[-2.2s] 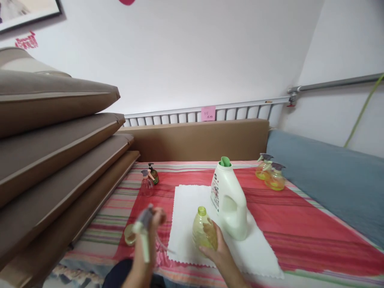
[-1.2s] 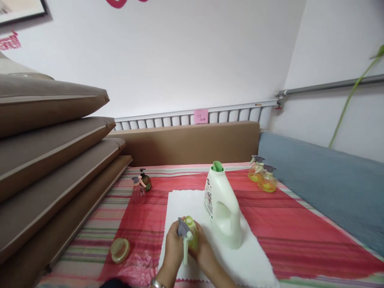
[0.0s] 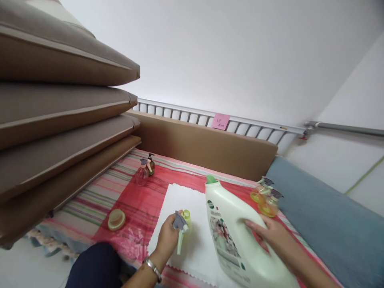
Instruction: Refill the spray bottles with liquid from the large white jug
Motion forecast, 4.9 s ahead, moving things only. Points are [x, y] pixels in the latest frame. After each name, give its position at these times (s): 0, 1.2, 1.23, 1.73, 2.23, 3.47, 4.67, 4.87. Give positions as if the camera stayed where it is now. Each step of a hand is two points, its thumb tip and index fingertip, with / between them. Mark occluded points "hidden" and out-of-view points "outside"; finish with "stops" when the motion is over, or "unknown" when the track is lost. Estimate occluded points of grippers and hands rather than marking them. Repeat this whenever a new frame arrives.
large white jug with green spout: [240, 238] [252, 245] [253, 245] [255, 244] [257, 242] [259, 240] stops
left hand: [185, 224]/[183, 212] [180, 228]/[184, 213] stops
right hand: [244, 218]/[251, 228] [242, 231]/[252, 240] [242, 230]/[252, 239] [242, 225]/[250, 234] [241, 224]/[251, 231] [240, 221]/[249, 228] stops

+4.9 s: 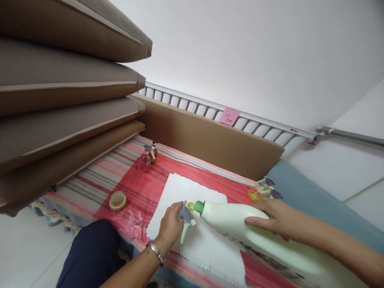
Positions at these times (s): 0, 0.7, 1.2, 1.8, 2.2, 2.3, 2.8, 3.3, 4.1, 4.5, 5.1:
grey and pale green trigger spray head: [186, 214] [186, 215] [187, 215] [187, 216] [187, 216] [187, 216] [187, 216] [188, 217] [188, 217] [182, 212] [180, 208]
large white jug with green spout: [264, 236] [264, 236] [265, 236] [265, 236] [266, 237] [267, 237] [267, 236] [267, 237] [268, 239] [259, 251] [250, 234]
left hand: [180, 218]/[186, 203] [180, 218]/[187, 203] [180, 218]/[186, 204] [180, 220]/[187, 204] [180, 220]/[187, 204] [180, 220]/[187, 204] [180, 221]/[188, 204] [180, 221]/[188, 204] [180, 221]/[188, 204] [181, 214]/[184, 201] [188, 212]/[184, 199]
right hand: [246, 216]/[255, 224] [245, 216]/[255, 225] [245, 218]/[255, 224] [245, 217]/[254, 224] [245, 217]/[253, 224] [246, 218]/[253, 225] [245, 216]/[254, 224] [245, 217]/[254, 224] [247, 219]/[255, 226] [244, 225]/[256, 236] [282, 235]/[273, 249]

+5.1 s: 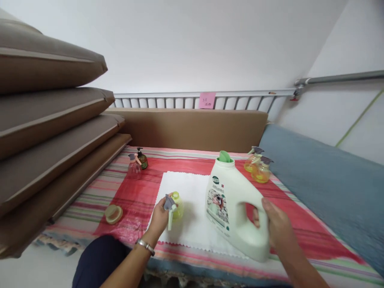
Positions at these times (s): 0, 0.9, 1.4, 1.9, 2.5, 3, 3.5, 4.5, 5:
yellow translucent spray bottle: [177, 207] [178, 210] [173, 207] [174, 206] [174, 206] [173, 206] [175, 207] [163, 227] [162, 224]
grey and pale green trigger spray head: [170, 204] [171, 207] [158, 198] [155, 167] [161, 172] [164, 176] [168, 191] [151, 184] [143, 186]
left hand: [177, 205]/[174, 194] [174, 210]/[173, 196] [164, 198]/[163, 188] [170, 161]/[169, 157] [174, 167]/[171, 163] [177, 173]/[176, 169] [177, 195]/[177, 192] [160, 192]/[164, 197] [154, 192]/[158, 184]
right hand: [260, 199]/[256, 214] [203, 227]/[202, 214] [170, 215]/[175, 196] [170, 214]/[175, 196] [170, 215]/[176, 195] [169, 215]/[176, 195] [172, 215]/[173, 192] [165, 228]/[173, 206] [169, 230]/[168, 206]

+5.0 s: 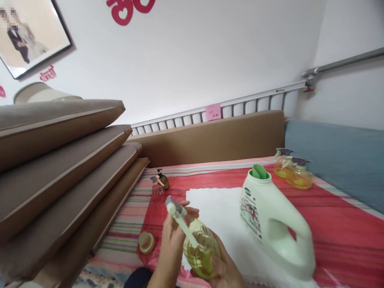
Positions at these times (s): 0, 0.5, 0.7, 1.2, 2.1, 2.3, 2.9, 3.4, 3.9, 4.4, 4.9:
grey and pale green trigger spray head: [176, 209] [171, 209] [168, 208] [165, 205] [161, 206] [161, 206] [163, 206] [162, 207] [163, 206] [169, 206] [173, 207]
left hand: [188, 214]/[188, 205] [181, 210]/[181, 205] [178, 211]/[177, 204] [178, 209]/[176, 204] [175, 208]/[173, 212] [173, 209]/[173, 211] [175, 209]/[176, 212] [176, 209]/[175, 211] [177, 210]/[176, 213] [173, 210]/[174, 208] [181, 212]/[180, 209]
right hand: [211, 256]/[202, 228] [215, 252]/[208, 228] [214, 249]/[210, 227] [217, 256]/[212, 226] [217, 264]/[211, 230] [225, 246]/[203, 246] [221, 252]/[211, 229] [218, 263]/[208, 229] [219, 240]/[200, 263] [219, 242]/[198, 260] [218, 239]/[199, 254]

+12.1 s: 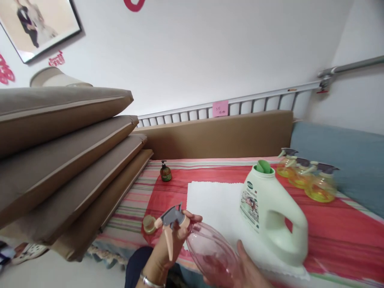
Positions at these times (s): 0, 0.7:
pink translucent spray bottle: [207, 250] [220, 257]
left hand: [183, 225]/[187, 214] [198, 216]/[201, 226]
right hand: [235, 240]/[211, 251] [242, 248]/[217, 246]

